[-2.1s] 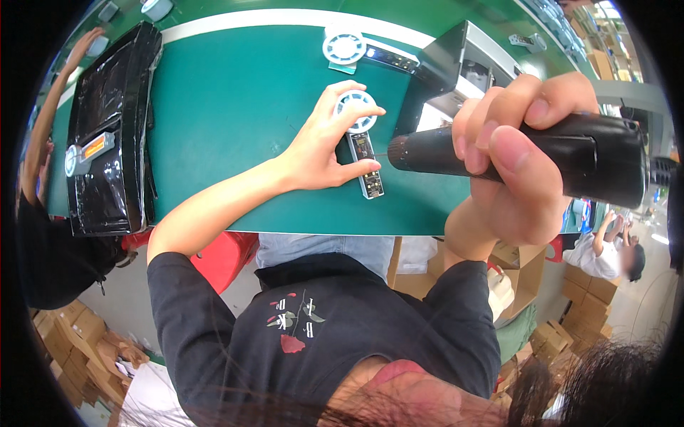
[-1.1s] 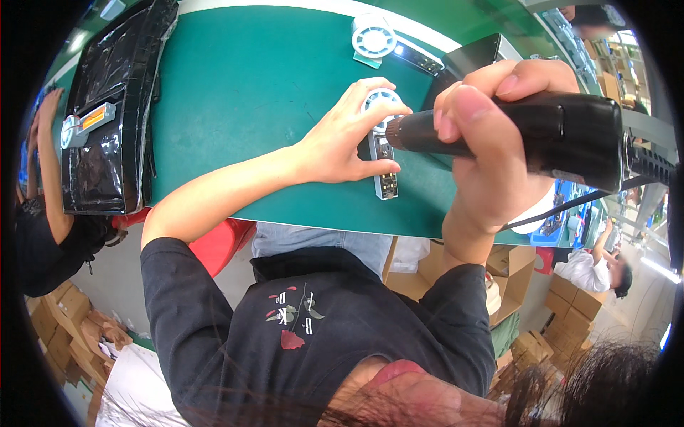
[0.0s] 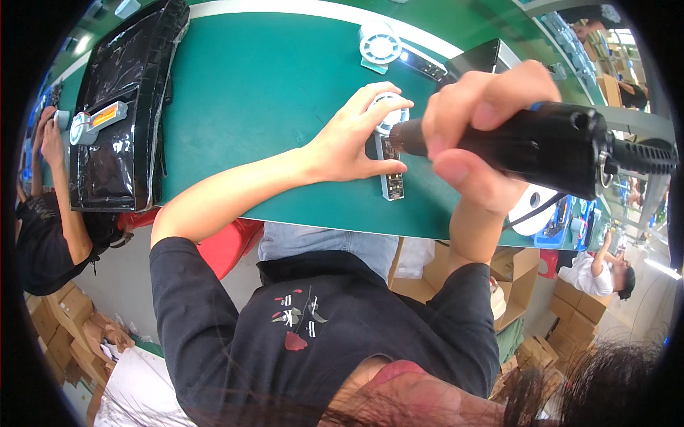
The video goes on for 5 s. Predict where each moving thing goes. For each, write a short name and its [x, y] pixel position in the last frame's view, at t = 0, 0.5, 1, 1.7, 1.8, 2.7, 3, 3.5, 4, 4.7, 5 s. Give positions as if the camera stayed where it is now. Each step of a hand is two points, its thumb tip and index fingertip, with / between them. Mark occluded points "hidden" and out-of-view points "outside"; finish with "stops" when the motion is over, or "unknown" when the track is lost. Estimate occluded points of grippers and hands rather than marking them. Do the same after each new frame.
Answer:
black electric screwdriver: [508, 143] [511, 144] [505, 146] [502, 140] [525, 125] [616, 195] [624, 200] [627, 202] [626, 229] [605, 228] [606, 224]
light blue handheld fan with open handle: [389, 144] [390, 145] [386, 143] [384, 143] [389, 143] [373, 123] outside outside outside stops
light blue handheld fan with open handle: hidden hidden hidden hidden hidden [467, 2] [467, 2] [467, 2] outside [389, 162] [386, 162]
left hand: [398, 164]/[411, 102] [397, 168]/[410, 105] [395, 166]/[408, 104] [394, 165]/[407, 102] [395, 165]/[410, 100] [343, 150]/[341, 124] outside outside [411, 3]/outside [384, 172]/[378, 104] [383, 180]/[399, 112]
right hand: [415, 165]/[477, 111] [402, 189]/[465, 117] [398, 204]/[450, 122] [407, 179]/[454, 116] [477, 151]/[517, 93] [634, 186]/[641, 174] [634, 188]/[640, 178] [624, 178]/[630, 176] [632, 221]/[640, 210] [633, 232]/[642, 217] [629, 226]/[639, 204]

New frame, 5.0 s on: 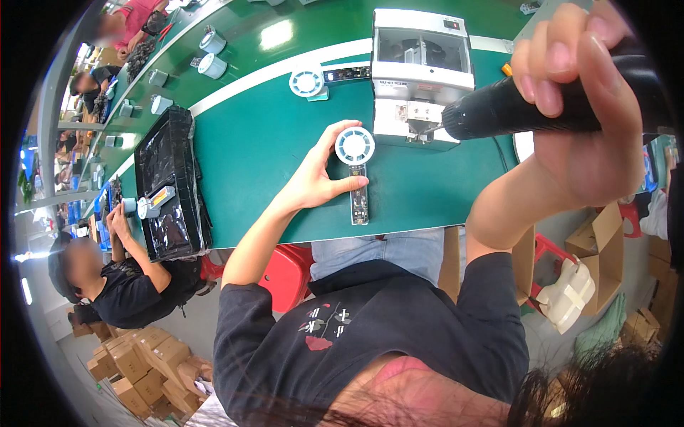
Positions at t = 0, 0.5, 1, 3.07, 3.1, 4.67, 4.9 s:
black electric screwdriver: [556, 104] [521, 81] [486, 91] [484, 84] [484, 84] [349, 72] [350, 72]
light blue handheld fan with open handle: [357, 170] [358, 169] [355, 150] [358, 150] stops
left hand: [364, 186]/[356, 123] [367, 188]/[364, 126] [366, 158]/[351, 105] [363, 159]/[353, 111] [363, 159]/[354, 111] [369, 165]/[358, 118] [369, 164]/[358, 117]
right hand: [592, 74]/[589, 30] [510, 15]/outside [524, 51]/[540, 12] [558, 39]/outside [557, 37]/outside [330, 78]/[334, 35] [326, 81]/[333, 41]

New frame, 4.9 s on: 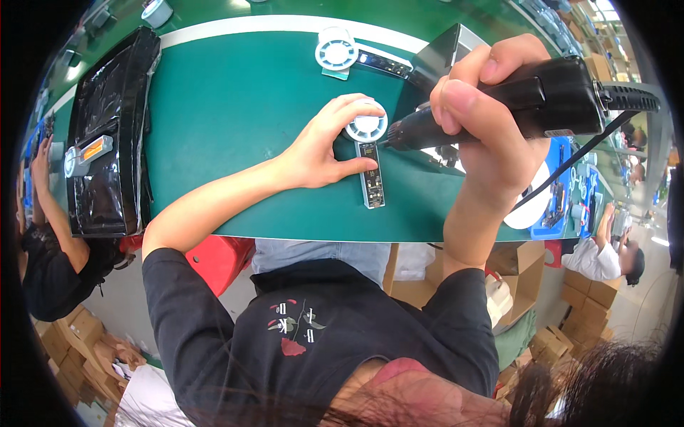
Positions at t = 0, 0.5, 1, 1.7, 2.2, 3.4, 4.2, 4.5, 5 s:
black electric screwdriver: [497, 109] [493, 110] [499, 131] [567, 151] [545, 131] [459, 222] [556, 138] [511, 135] [483, 121]
light blue handheld fan with open handle: [368, 147] [367, 148] [367, 148] [367, 148] [350, 122] [350, 119] [343, 118] [339, 110] [338, 110]
left hand: [370, 166]/[385, 115] [370, 166]/[384, 115] [366, 169]/[380, 116] [368, 160]/[377, 110] [367, 161]/[366, 89] [370, 151]/[366, 86] [364, 150]/[358, 85] [364, 137]/[346, 75] [362, 137]/[348, 77]
right hand: [459, 95]/[496, 66] [438, 128]/[478, 90] [414, 194]/[454, 138] [602, 135]/[606, 103] [529, 117]/[547, 100] [420, 283]/[444, 249] [542, 124]/[560, 113] [467, 120]/[512, 100] [412, 136]/[457, 105]

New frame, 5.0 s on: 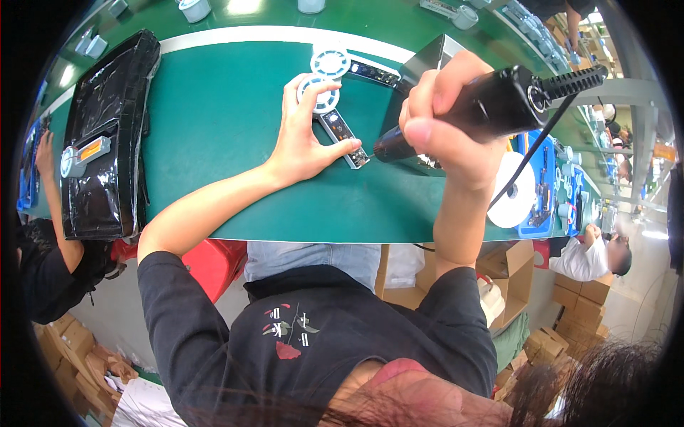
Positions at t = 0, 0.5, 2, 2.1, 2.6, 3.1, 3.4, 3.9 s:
black electric screwdriver: [465, 117] [474, 140] [540, 141] [546, 148] [519, 128] [463, 112] [459, 108] [430, 102]
light blue handheld fan with open handle: [330, 116] [330, 117] [358, 146] [359, 145] [357, 146] [358, 148] [358, 149] [359, 158]
left hand: [353, 143]/[340, 86] [352, 143]/[337, 85] [355, 168]/[365, 115] [356, 168]/[366, 115] [356, 170]/[367, 115] [364, 173]/[371, 117] [364, 173]/[372, 116] [364, 173]/[369, 107]
right hand: [402, 133]/[441, 105] [427, 203]/[450, 155] [511, 139]/[539, 122] [519, 145]/[546, 128] [479, 127]/[506, 112] [413, 95]/[454, 76] [387, 99]/[432, 77] [340, 122]/[380, 95]

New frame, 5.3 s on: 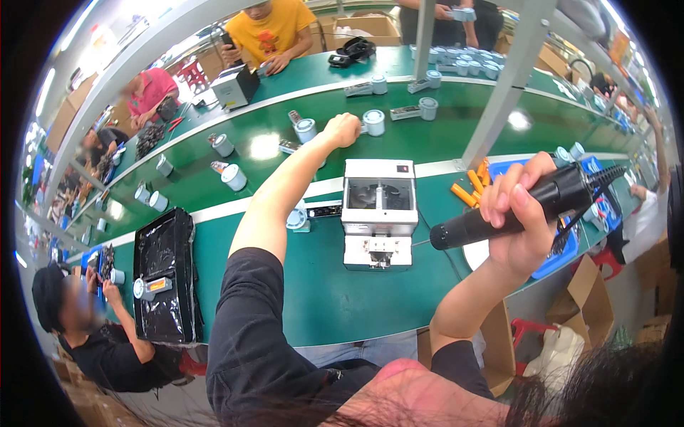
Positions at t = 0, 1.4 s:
black electric screwdriver: [513, 208] [457, 295]
light blue handheld fan with open handle: [366, 124] [350, 146]
light blue handheld fan with open handle: [298, 151] [320, 291]
left hand: [347, 135]/[353, 135] [305, 291]/[305, 286]
right hand: [509, 188]/[525, 177] [452, 296]/[483, 257]

